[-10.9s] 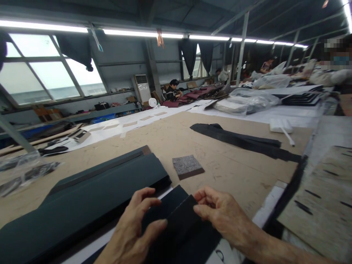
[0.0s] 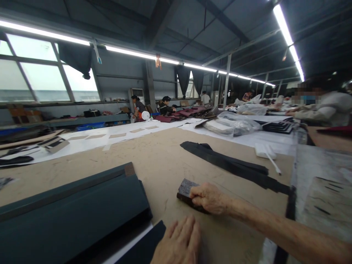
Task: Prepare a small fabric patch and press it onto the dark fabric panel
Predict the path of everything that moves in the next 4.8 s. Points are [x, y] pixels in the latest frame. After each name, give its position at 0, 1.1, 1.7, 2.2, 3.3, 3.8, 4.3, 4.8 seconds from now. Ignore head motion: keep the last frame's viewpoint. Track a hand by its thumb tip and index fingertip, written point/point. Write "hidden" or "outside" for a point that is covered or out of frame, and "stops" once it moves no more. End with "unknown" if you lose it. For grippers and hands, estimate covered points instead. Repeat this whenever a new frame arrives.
stack of grey-brown fabric patches: [190, 194] [191, 189] [191, 191] [192, 190] [200, 196] [200, 196] [178, 205] [188, 221]
small brown fabric patch: hidden hidden hidden hidden hidden [241, 225] [180, 261] outside
right hand: [194, 201]/[193, 203] [196, 193]/[196, 194] [198, 197]/[197, 198] [194, 204]/[194, 208] unknown

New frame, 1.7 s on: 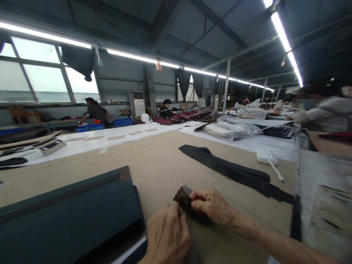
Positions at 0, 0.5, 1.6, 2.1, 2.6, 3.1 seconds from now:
stack of grey-brown fabric patches: [187, 200] [188, 200] [197, 207] [197, 207] [171, 218] [180, 241]
small brown fabric patch: hidden hidden hidden [242, 242] outside hidden
left hand: [181, 215]/[184, 221] [182, 223]/[182, 220] [193, 228]/[183, 203] [200, 231]/[190, 205] outside/[177, 251] unknown
right hand: [195, 205]/[194, 206] [191, 213]/[191, 218] unknown

